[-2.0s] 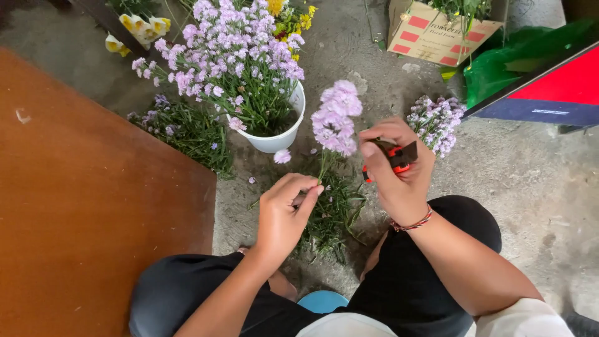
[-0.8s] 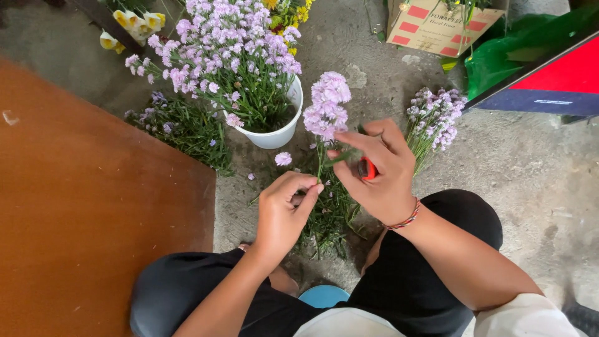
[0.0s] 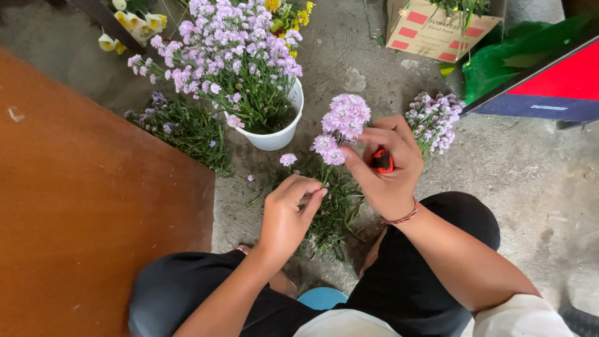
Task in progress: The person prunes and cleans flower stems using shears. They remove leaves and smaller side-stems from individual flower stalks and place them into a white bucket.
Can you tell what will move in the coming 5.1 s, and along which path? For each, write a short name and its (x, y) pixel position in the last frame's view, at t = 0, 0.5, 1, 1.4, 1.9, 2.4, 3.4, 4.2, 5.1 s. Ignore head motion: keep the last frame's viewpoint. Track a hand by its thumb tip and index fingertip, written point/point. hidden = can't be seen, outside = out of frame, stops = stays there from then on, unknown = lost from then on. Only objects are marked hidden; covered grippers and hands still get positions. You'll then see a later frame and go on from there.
red and black utility knife: (383, 161) (378, 161) (387, 155) (388, 151) (379, 161) (389, 159) (393, 160) (386, 156) (340, 181)
purple flower stem with dense blooms: (328, 170) (312, 157) (314, 157) (324, 164) (324, 165) (328, 167) (327, 168) (329, 168) (156, 141)
left hand: (322, 189)/(318, 188) (309, 182)/(311, 179) (307, 179)/(310, 176) (315, 183)/(319, 180) (315, 183)/(319, 179) (320, 186)/(321, 183) (318, 186)/(322, 183) (319, 185)/(322, 182) (199, 150)/(201, 147)
right hand: (346, 146)/(358, 139) (350, 143)/(346, 138) (356, 140)/(352, 127) (346, 139)/(352, 133) (353, 150)/(349, 148) (354, 138)/(361, 132) (362, 140)/(359, 133) (363, 140)/(374, 152) (316, 181)/(320, 158)

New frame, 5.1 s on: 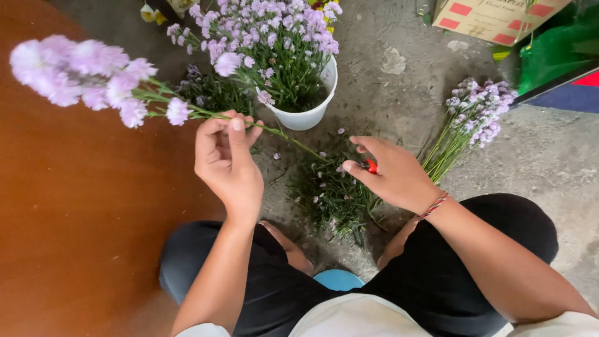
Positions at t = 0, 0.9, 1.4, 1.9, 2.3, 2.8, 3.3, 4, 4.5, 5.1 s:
red and black utility knife: (371, 166) (361, 164) hidden hidden hidden (361, 178) (365, 186) hidden hidden (389, 186)
purple flower stem with dense blooms: (192, 110) (207, 104) (207, 135) (192, 163) (192, 170) (180, 169) (196, 114) (216, 198) (225, 191) (234, 151)
left hand: (232, 123)/(234, 120) (296, 138)/(295, 127) (302, 144)/(304, 137) (276, 149)/(274, 141) (276, 149)/(272, 145) (333, 158)/(311, 119) (324, 154)/(328, 139) (321, 163)/(326, 149) (322, 160)/(324, 147) (324, 153)/(326, 135)
right hand: (345, 164)/(352, 140) (338, 163)/(333, 153) (345, 157)/(329, 145) (370, 149)/(361, 132) (367, 156)/(353, 140) (350, 152)/(346, 171) (352, 152)/(336, 156) (364, 172)/(344, 161) (363, 173)/(351, 170) (365, 178)/(364, 166)

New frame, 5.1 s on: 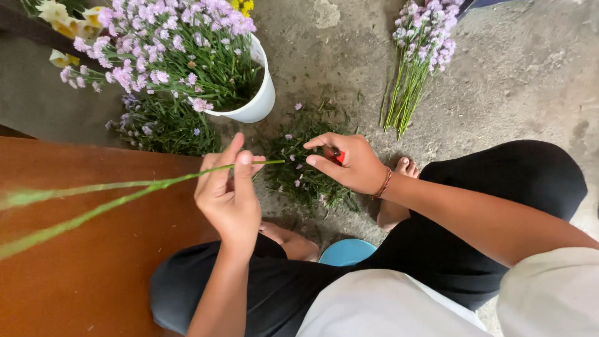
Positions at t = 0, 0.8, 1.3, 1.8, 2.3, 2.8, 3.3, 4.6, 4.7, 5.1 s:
red and black utility knife: (338, 156) (401, 129) (406, 133) (317, 84) (201, 91) (250, 37) (286, 61) (256, 124) (253, 123) (254, 137)
purple flower stem with dense blooms: (159, 185) (401, 48) (408, 65) hidden hidden hidden hidden hidden hidden hidden
leafy purple flower stem with sparse blooms: hidden hidden hidden hidden (189, 80) (207, 62) (251, 69) (210, 108) (209, 105) (159, 113)
left hand: (243, 156)/(236, 138) (356, 102)/(332, 74) (248, 100)/(232, 79) (184, 125)/(167, 110) (141, 136)/(134, 124) (210, 133)/(205, 115) (250, 135)/(255, 123) (230, 134)/(223, 130) (225, 135)/(218, 132) (177, 133)/(172, 129)
right hand: (311, 158)/(307, 146) (387, 119)/(390, 117) (403, 131)/(401, 136) (307, 70)/(307, 69) (195, 96)/(190, 86) (205, 33)/(200, 33) (251, 63)/(249, 50) (228, 119)/(226, 122) (228, 120)/(227, 122) (237, 140)/(234, 136)

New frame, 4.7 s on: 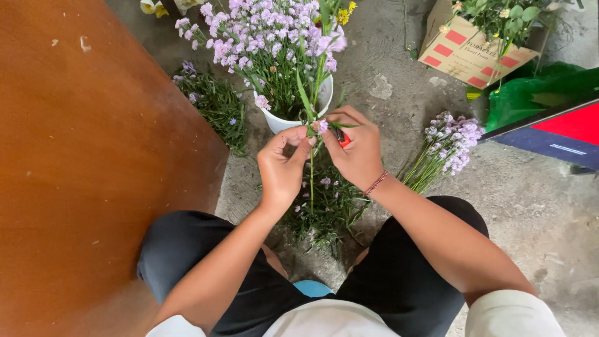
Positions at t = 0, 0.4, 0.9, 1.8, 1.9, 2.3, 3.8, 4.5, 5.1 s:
red and black utility knife: (343, 139) (332, 150) (360, 128) (343, 139) (351, 127) (368, 121) (363, 118) (333, 142) (334, 150)
leafy purple flower stem with sparse blooms: (314, 108) (272, 93) (299, 95) (294, 98) (320, 108) (345, 105) (339, 103) (292, 102) (278, 97)
left hand: (308, 137)/(304, 131) (275, 116)/(272, 110) (292, 126)/(294, 128) (287, 123)/(289, 128) (303, 135)/(305, 138) (315, 135)/(323, 135) (321, 140)/(320, 128) (302, 127)/(302, 121) (287, 118)/(288, 111)
right hand: (324, 126)/(322, 127) (317, 145)/(316, 141) (327, 127)/(328, 112) (314, 139)/(313, 124) (321, 124)/(325, 112) (341, 102)/(346, 104) (336, 114)/(341, 112) (310, 140)/(313, 137) (316, 154)/(319, 150)

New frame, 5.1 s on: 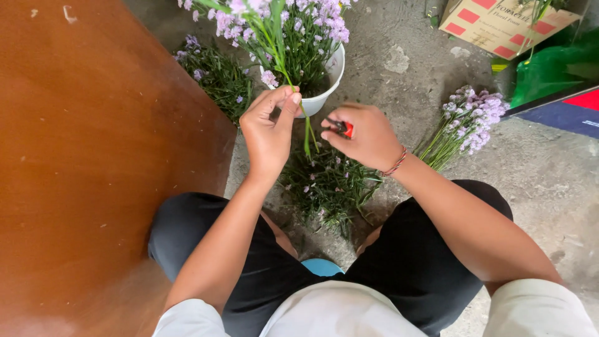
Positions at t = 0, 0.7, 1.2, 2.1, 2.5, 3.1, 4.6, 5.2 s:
red and black utility knife: (345, 129) (349, 127) (348, 123) (342, 130) (338, 135) (352, 129) (380, 106) (390, 100)
leafy purple flower stem with sparse blooms: (285, 71) (280, 62) (262, 60) (300, 76) (283, 65) (267, 58) (340, 78) (335, 75)
left hand: (294, 95)/(295, 87) (290, 93)/(295, 81) (279, 90)/(281, 78) (307, 106)/(312, 97) (292, 95)/(298, 86) (280, 87)/(285, 77) (329, 124)/(339, 118) (329, 123)/(338, 116)
right hand: (325, 134)/(329, 129) (326, 131)/(327, 125) (330, 122)/(329, 119) (321, 120)/(320, 120) (317, 132)/(317, 130) (329, 126)/(337, 129) (349, 102)/(348, 86) (363, 93)/(360, 83)

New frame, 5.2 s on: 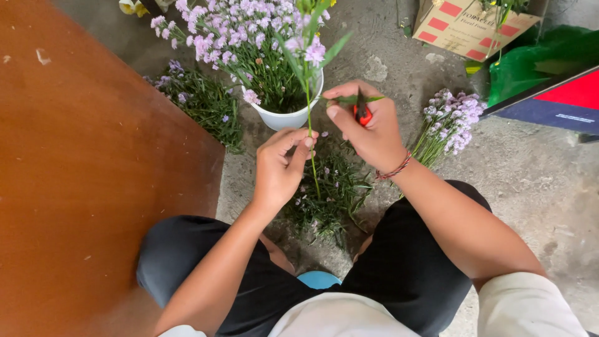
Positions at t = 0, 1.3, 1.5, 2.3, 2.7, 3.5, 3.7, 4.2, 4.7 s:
red and black utility knife: (362, 113) (343, 138) (350, 137) (370, 117) (371, 128) (369, 119) (367, 124) (341, 154) (351, 159)
leafy purple flower stem with sparse blooms: (308, 94) (293, 106) (304, 112) (308, 108) (328, 123) (326, 116) (324, 112) (284, 101) (296, 100)
left hand: (307, 139)/(315, 132) (299, 131)/(301, 125) (309, 136)/(307, 130) (311, 139)/(313, 132) (323, 148)/(326, 142) (320, 145)/(324, 139) (317, 144)/(323, 138) (287, 126)/(292, 120) (294, 129)/(299, 123)
right hand: (336, 109)/(332, 99) (321, 130)/(319, 130) (325, 122)/(320, 119) (345, 111)/(339, 104) (336, 113)/(337, 102) (339, 107)/(341, 104) (334, 118)/(331, 111) (320, 158)/(312, 152) (351, 164)/(337, 156)

